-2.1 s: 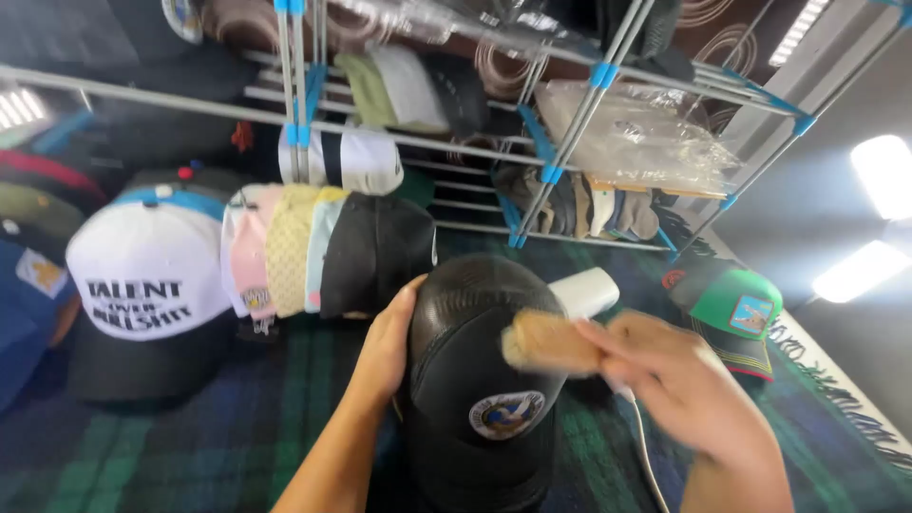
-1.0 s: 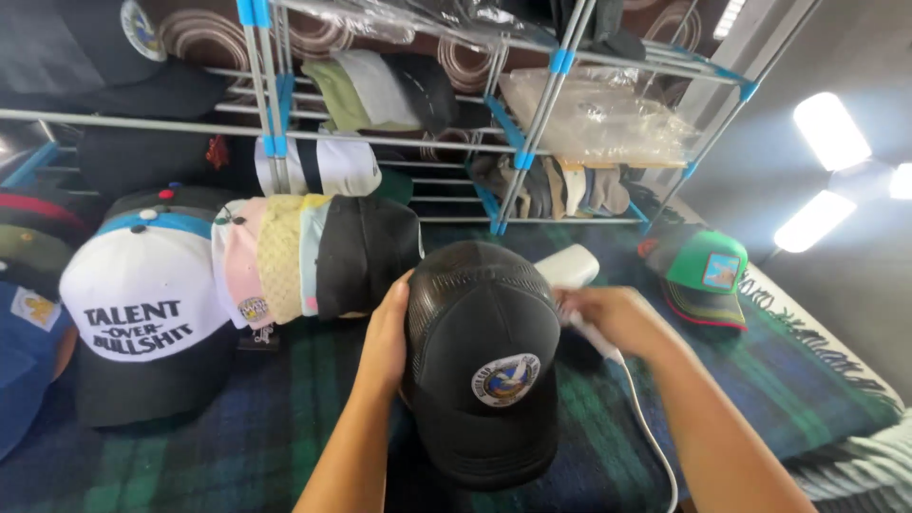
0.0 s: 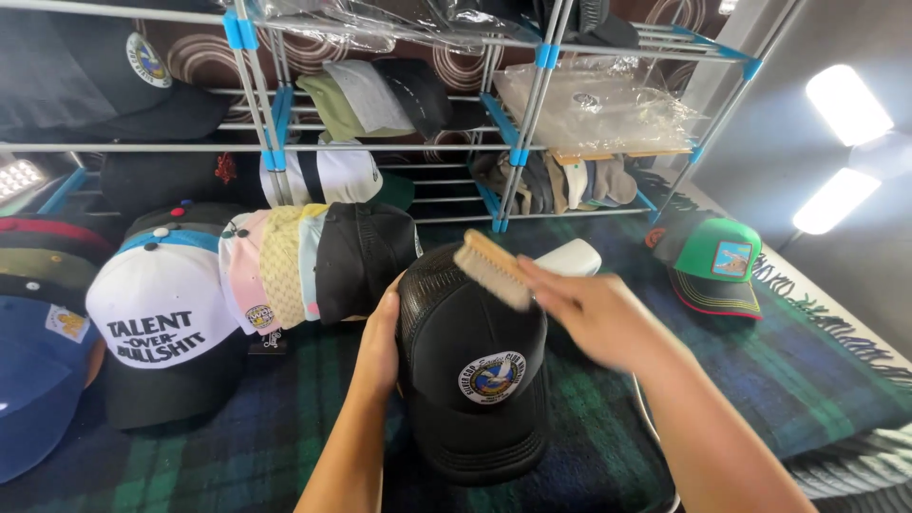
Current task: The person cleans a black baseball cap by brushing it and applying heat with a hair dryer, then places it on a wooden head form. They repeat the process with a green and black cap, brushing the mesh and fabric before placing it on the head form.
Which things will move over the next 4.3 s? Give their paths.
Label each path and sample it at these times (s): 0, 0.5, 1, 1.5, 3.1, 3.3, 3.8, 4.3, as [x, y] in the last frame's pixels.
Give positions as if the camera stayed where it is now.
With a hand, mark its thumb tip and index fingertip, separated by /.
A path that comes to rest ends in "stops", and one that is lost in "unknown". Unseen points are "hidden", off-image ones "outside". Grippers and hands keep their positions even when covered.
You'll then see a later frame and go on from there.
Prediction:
wooden cleaning brush: [497, 269] [524, 324] [521, 266] [530, 297] [483, 453] [571, 402] [532, 311] [537, 272]
left hand: [396, 289]/[422, 264] [393, 294]/[415, 267] [391, 294]/[419, 270] [392, 299]/[412, 277] [399, 309]/[406, 273] [405, 304]/[411, 270] [401, 310]/[408, 278] [400, 312]/[409, 276]
right hand: [546, 299]/[522, 269] [576, 392]/[548, 340] [556, 306]/[531, 279] [566, 351]/[556, 312] outside/[496, 471] [589, 467]/[586, 427] [567, 357]/[566, 321] [562, 314]/[556, 283]

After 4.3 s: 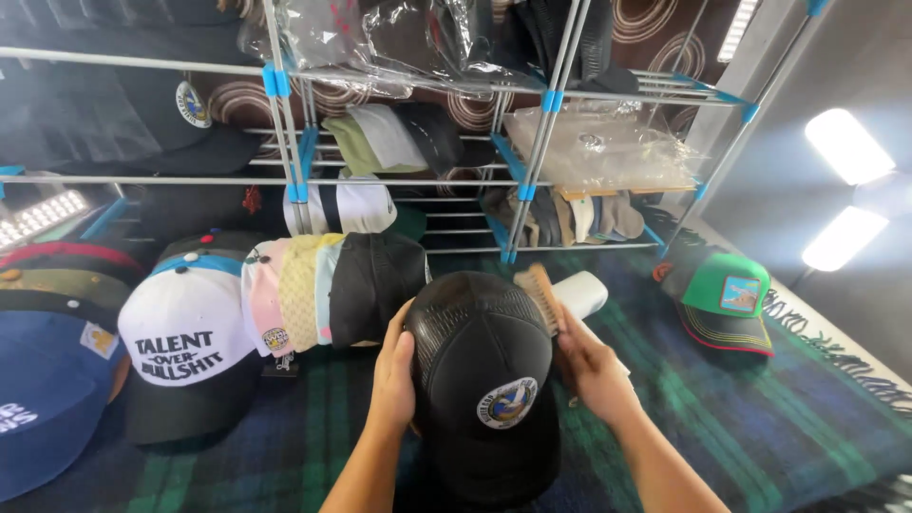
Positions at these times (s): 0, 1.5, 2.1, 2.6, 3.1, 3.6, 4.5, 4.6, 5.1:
black trucker cap with round patch: [482, 379] [485, 374] [487, 367] [485, 368] [486, 337] [477, 352] [483, 373] [483, 375] [494, 384]
wooden cleaning brush: [542, 298] hidden [563, 378] stops
white hair dryer: [580, 296] [580, 296] [580, 296] [580, 296] [580, 296] [580, 296] [568, 303] [597, 287] [616, 285]
left hand: [407, 331]/[418, 298] [409, 314]/[418, 293] [442, 404]/[415, 294] [439, 402]/[412, 305] [422, 322]/[419, 288] [400, 320]/[428, 317] [401, 327]/[415, 309] [400, 329]/[416, 313] [497, 330]/[468, 284]
right hand: [565, 339]/[561, 309] [560, 344]/[551, 333] [563, 311]/[544, 279] [553, 351]/[530, 284] [560, 323]/[533, 294] [543, 310]/[512, 302] [576, 341]/[583, 329] [594, 327]/[595, 334] [632, 327]/[628, 297]

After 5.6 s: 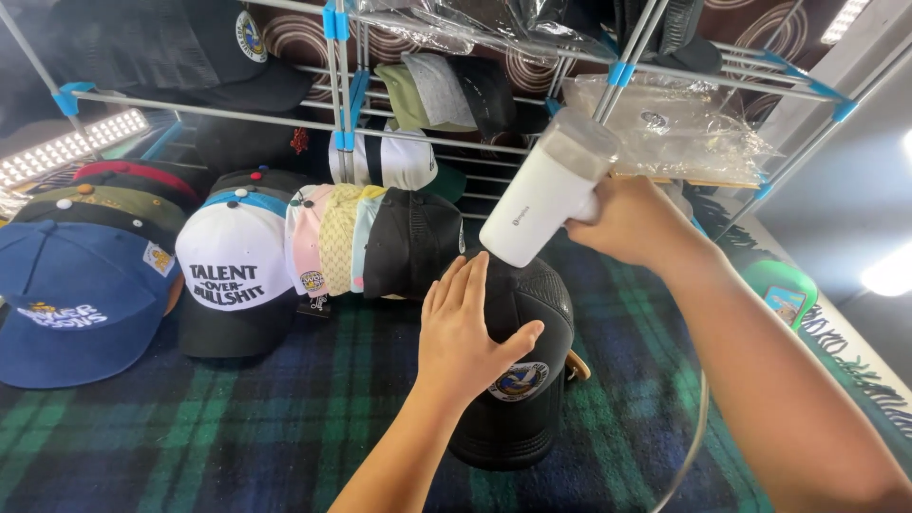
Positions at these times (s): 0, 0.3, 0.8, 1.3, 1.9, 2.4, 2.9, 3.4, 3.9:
black trucker cap with round patch: [516, 356] [517, 360] [528, 355] [514, 361] [506, 360] [522, 353] [527, 351] [552, 352] [518, 296]
white hair dryer: [549, 191] [569, 194] [620, 285] [627, 278] [662, 321] [658, 368] [648, 368] [656, 377] [537, 411]
left hand: [537, 326]/[483, 257] [536, 326]/[492, 268] [535, 318]/[501, 277] [510, 279]/[512, 279] [502, 273]/[517, 264] [505, 280]/[512, 270] [542, 288]/[546, 265] [541, 285]/[537, 267] [564, 473]/[541, 416]
right hand: [557, 230]/[593, 211] [585, 231]/[602, 226] [614, 322]/[619, 330] [639, 333]/[648, 294] [635, 358]/[652, 328] [612, 388]/[613, 412] [633, 404]/[612, 406] [646, 408]/[621, 415] [579, 457]/[562, 459]

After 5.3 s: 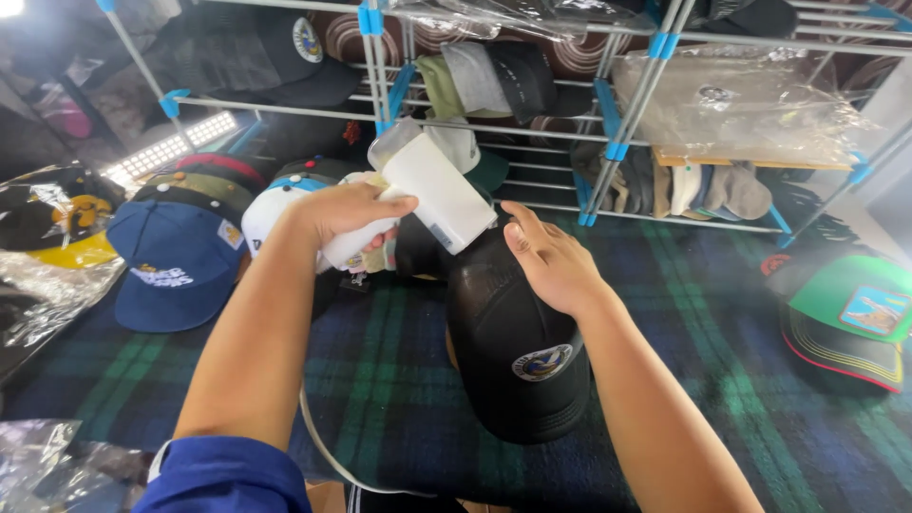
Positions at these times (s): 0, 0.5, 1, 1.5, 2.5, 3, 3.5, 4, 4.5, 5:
black trucker cap with round patch: [516, 336] [514, 337] [522, 333] [511, 334] [510, 329] [512, 324] [511, 324] [512, 327] [510, 327] [513, 317]
white hair dryer: [425, 188] [377, 276] [395, 336] [414, 335] [389, 407] [561, 461] [481, 474] [368, 369] [368, 309] [364, 309]
left hand: [417, 209]/[402, 221] [367, 299]/[371, 328] [376, 376]/[389, 410] [439, 402]/[415, 363] [399, 437]/[408, 426] [514, 500]/[519, 435] [454, 447]/[458, 444] [387, 407]/[381, 430] [366, 326]/[359, 365] [435, 242]/[450, 220]
right hand: [511, 223]/[502, 211] [490, 233]/[486, 236] [476, 240]/[467, 240] [496, 225]/[495, 230] [483, 237]/[485, 226] [485, 236]/[487, 226] [491, 239]/[489, 227] [569, 214]/[554, 193] [595, 263]/[565, 253] [591, 278]/[561, 239]

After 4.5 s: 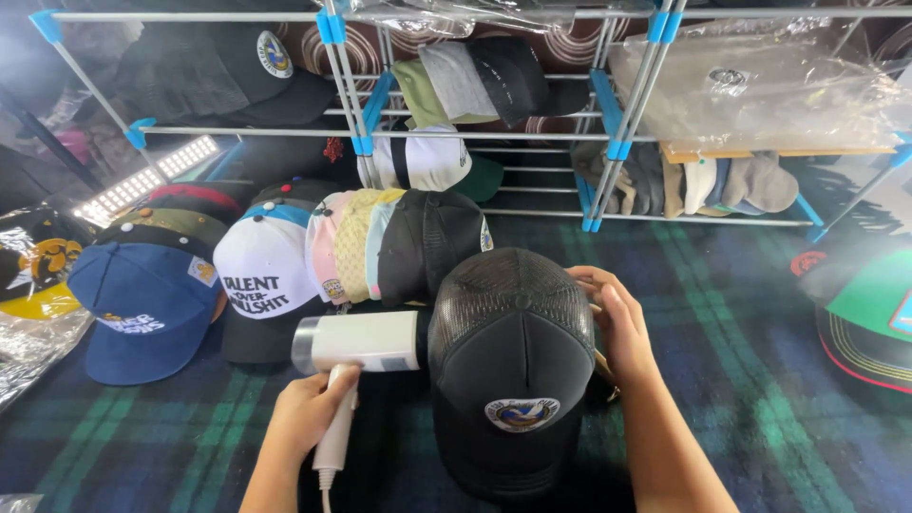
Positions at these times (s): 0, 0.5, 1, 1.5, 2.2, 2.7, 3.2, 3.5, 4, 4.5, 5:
black trucker cap with round patch: [510, 368] [511, 362] [516, 340] [504, 349] [513, 374] [512, 367] [532, 328] [514, 363] [513, 367] stops
left hand: [354, 368]/[349, 410] [416, 278]/[435, 247] [431, 291]/[462, 262] [434, 304]/[454, 260] [429, 305]/[455, 269] [428, 315]/[448, 274] [435, 299]/[449, 267] [431, 315]/[450, 271] [426, 314]/[450, 273] [430, 303]/[459, 274] [429, 301]/[458, 275]
right hand: [605, 286]/[570, 274] [600, 311]/[563, 261] [605, 299]/[572, 258] [585, 308]/[560, 261] [607, 303]/[571, 271] [619, 307]/[582, 283] [627, 303]/[638, 313] [613, 316]/[595, 298] [606, 306]/[576, 275] [611, 306]/[581, 271] [608, 306]/[577, 268]

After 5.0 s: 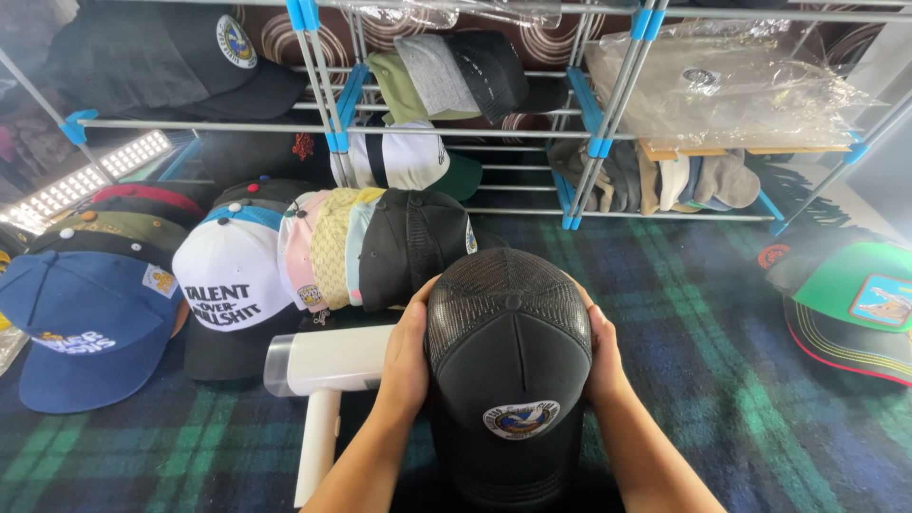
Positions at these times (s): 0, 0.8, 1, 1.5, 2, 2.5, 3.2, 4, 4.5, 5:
left hand: [416, 303]/[444, 275] [420, 317]/[427, 265] [424, 314]/[438, 265] stops
right hand: [595, 302]/[562, 265] [595, 322]/[560, 264] stops

